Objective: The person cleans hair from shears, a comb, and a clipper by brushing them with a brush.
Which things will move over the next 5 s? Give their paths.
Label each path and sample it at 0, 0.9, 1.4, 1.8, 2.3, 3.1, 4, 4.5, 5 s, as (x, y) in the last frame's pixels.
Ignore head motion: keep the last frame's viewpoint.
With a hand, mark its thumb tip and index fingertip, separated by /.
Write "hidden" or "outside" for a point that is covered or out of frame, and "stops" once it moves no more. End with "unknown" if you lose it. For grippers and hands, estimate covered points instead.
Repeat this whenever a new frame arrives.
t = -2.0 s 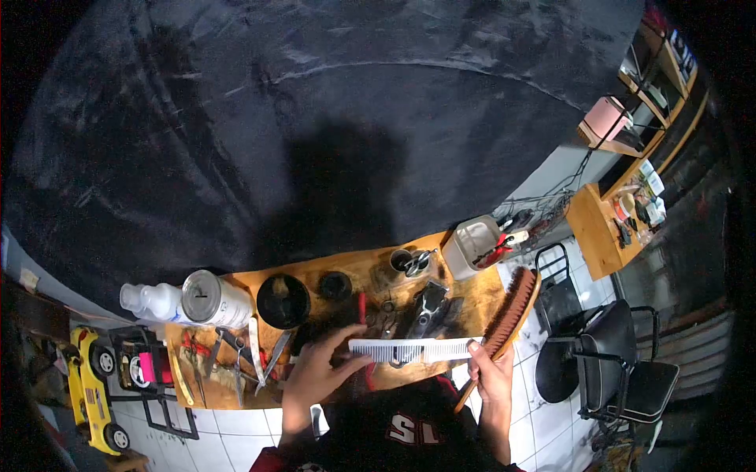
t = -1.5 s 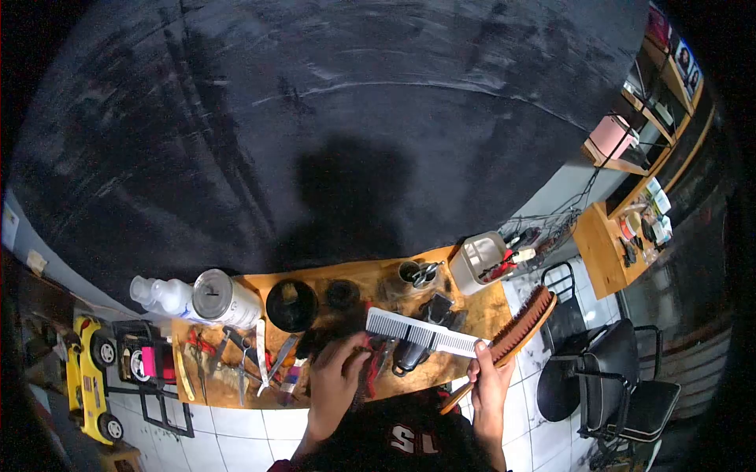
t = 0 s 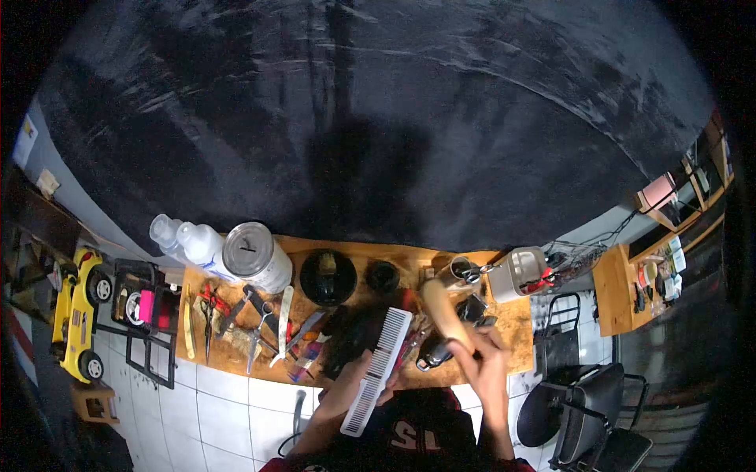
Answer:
white comb: (378, 372) (380, 353) (384, 354) (385, 349) (385, 360) (388, 362) (389, 389) (401, 343) (341, 330)
wooden brush with brown bristles: (452, 327) (396, 393) (392, 403) (395, 413) (433, 363) (402, 402) (487, 328) (497, 325) (443, 351)
left hand: (362, 348)/(396, 357) (369, 332)/(394, 348) (385, 344)/(395, 308) (383, 334)/(397, 314) (383, 341)/(400, 330) (379, 341)/(400, 351) (386, 373)/(396, 394) (384, 361)/(401, 348) (340, 340)/(343, 323)
right hand: (452, 346)/(463, 328) (419, 411)/(419, 385) (412, 423)/(411, 400) (416, 426)/(410, 405) (435, 390)/(444, 365) (424, 419)/(420, 400) (469, 360)/(485, 341) (459, 352)/(474, 333) (440, 389)/(449, 355)

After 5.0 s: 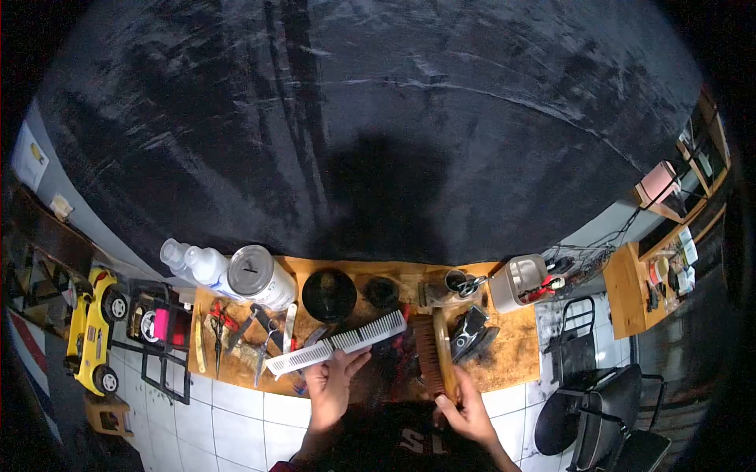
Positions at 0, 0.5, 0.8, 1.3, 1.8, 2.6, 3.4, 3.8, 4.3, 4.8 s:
white comb: (337, 345) (384, 377) (330, 349) (337, 341) (353, 348) (361, 367) (353, 348) (368, 365) (367, 370) (373, 372)
wooden brush with brown bristles: (439, 363) (455, 330) (427, 360) (442, 351) (454, 342) (444, 341) (449, 335) (453, 330) (443, 324) (445, 329)
left hand: (335, 353)/(340, 337) (394, 382)/(394, 373) (348, 351)/(355, 342) (343, 347)/(355, 342) (361, 349)/(373, 342) (377, 372)/(382, 364) (359, 353)/(370, 347) (378, 370)/(388, 367) (374, 372)/(384, 371) (385, 376)/(393, 367)
right hand: (436, 401)/(446, 368) (455, 374)/(474, 336) (442, 398)/(447, 362) (451, 394)/(455, 357) (460, 383)/(464, 349) (445, 384)/(451, 352) (453, 382)/(457, 348) (451, 373)/(461, 340) (447, 372)/(453, 337) (446, 372)/(451, 337)

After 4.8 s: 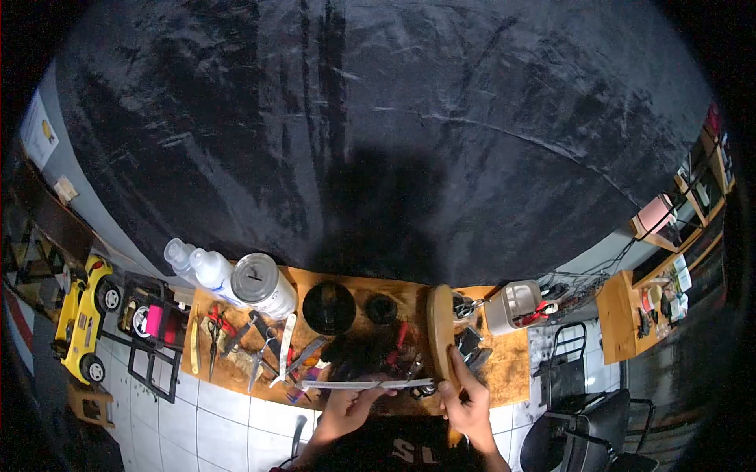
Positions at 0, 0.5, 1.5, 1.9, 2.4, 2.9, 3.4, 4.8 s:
white comb: (370, 385) (370, 382) (373, 389) (381, 378) (383, 378) (397, 378) (401, 381) (367, 356)
wooden brush with brown bristles: (442, 347) (442, 344) (428, 343) (401, 357) (393, 356) (406, 350) (412, 352) (388, 369)
left hand: (382, 389)/(390, 381) (382, 387)/(393, 381) (389, 398)/(393, 388) (380, 388)/(385, 382) (383, 390)/(384, 381) (385, 396)/(387, 385) (391, 394)/(394, 388) (358, 364)/(361, 351)
right hand: (441, 388)/(447, 356) (440, 388)/(448, 356) (424, 387)/(432, 357) (411, 402)/(416, 368) (406, 402)/(410, 370) (416, 389)/(423, 353) (419, 393)/(425, 359) (409, 410)/(407, 376)

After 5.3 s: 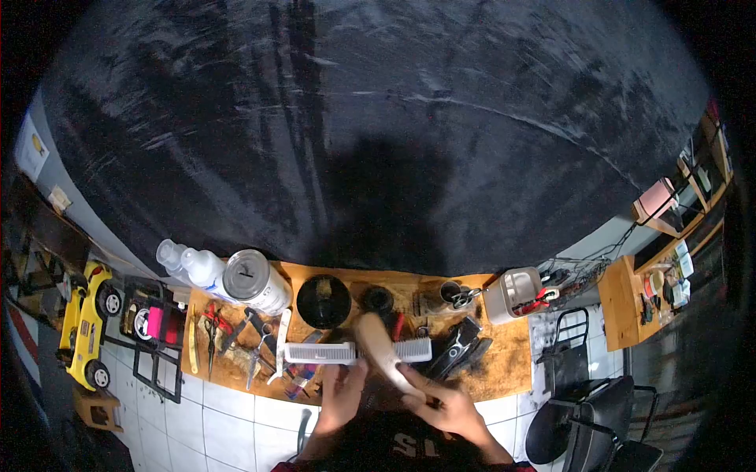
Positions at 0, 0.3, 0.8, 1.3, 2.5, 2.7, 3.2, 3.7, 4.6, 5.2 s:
white comb: (359, 353) (364, 354) (351, 354) (354, 355) (357, 348) (360, 351) (369, 353) (365, 351) (396, 377) (392, 376)
wooden brush with brown bristles: (385, 358) (411, 350) (420, 358) (394, 385) (400, 383) (403, 367) (408, 364) (395, 382) (429, 334) (392, 363)
left hand: (357, 365)/(357, 350) (365, 362)/(373, 349) (351, 363)/(358, 358) (356, 365)/(357, 357) (359, 363)/(367, 351) (359, 363)/(370, 348) (360, 365)/(373, 349) (358, 366)/(364, 343) (394, 384)/(394, 357) (382, 384)/(382, 361)
right hand: (409, 402)/(407, 369) (421, 394)/(425, 363) (433, 399)/(434, 371) (423, 420)/(419, 402) (426, 424)/(422, 398) (418, 404)/(418, 378) (419, 403)/(421, 374) (421, 414)/(417, 388) (426, 375)/(435, 348) (421, 396)/(415, 378)

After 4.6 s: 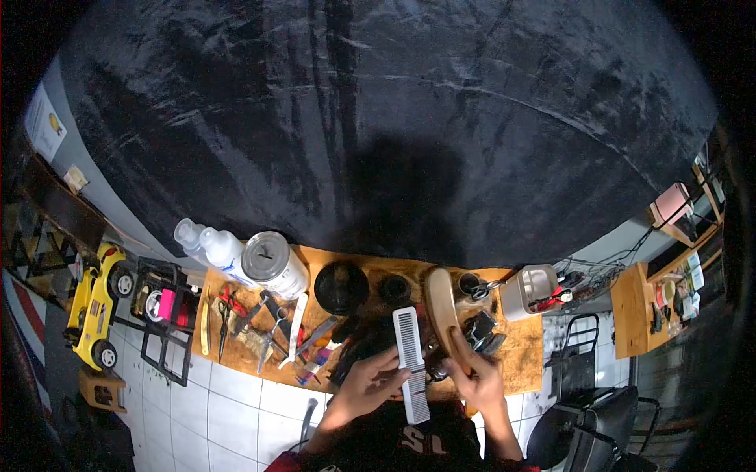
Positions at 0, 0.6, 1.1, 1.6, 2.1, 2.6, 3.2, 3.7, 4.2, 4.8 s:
white comb: (411, 366) (406, 365) (398, 341) (388, 341) (350, 334) (383, 357) (380, 359) (385, 349) (387, 352) (395, 346)
wooden brush with brown bristles: (446, 324) (408, 352) (380, 348) (386, 355) (459, 337) (400, 373) (423, 354) (399, 370) (379, 389) (391, 365)
left hand: (408, 373)/(410, 346) (396, 373)/(398, 350) (384, 349)/(370, 323) (385, 356)/(390, 345) (334, 341)/(351, 326) (384, 368)/(385, 346) (382, 368)/(379, 343) (383, 369)/(383, 346) (379, 368)/(381, 346) (326, 366)/(366, 332)
right hand: (441, 365)/(452, 339) (434, 387)/(429, 368) (407, 390)/(404, 359) (399, 406)/(399, 372) (453, 384)/(464, 353) (415, 416)/(414, 391) (431, 393)/(433, 370) (422, 410)/(420, 394) (412, 424)/(404, 407) (418, 411)/(414, 384)

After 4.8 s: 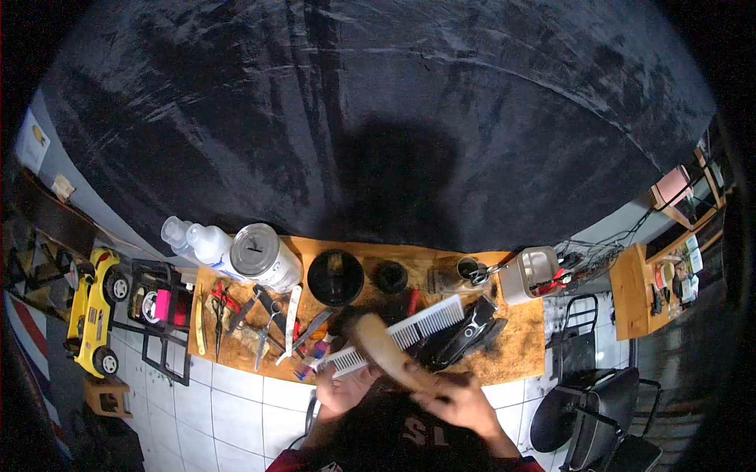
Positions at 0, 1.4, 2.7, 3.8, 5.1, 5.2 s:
white comb: (393, 337) (378, 331) (370, 311) (360, 315) (407, 362) (410, 340)
wooden brush with brown bristles: (390, 356) (451, 323) (472, 298) (411, 340) (432, 315) (430, 322)
left hand: (323, 362)/(362, 324) (343, 343)/(367, 317) (325, 341)/(325, 330) (345, 336)/(340, 325) (412, 370)/(413, 361) (393, 352)/(399, 345)
right hand: (420, 404)/(415, 376) (453, 374)/(460, 340) (454, 359)/(459, 333) (427, 390)/(432, 352) (434, 362)/(450, 320) (434, 372)/(446, 333)

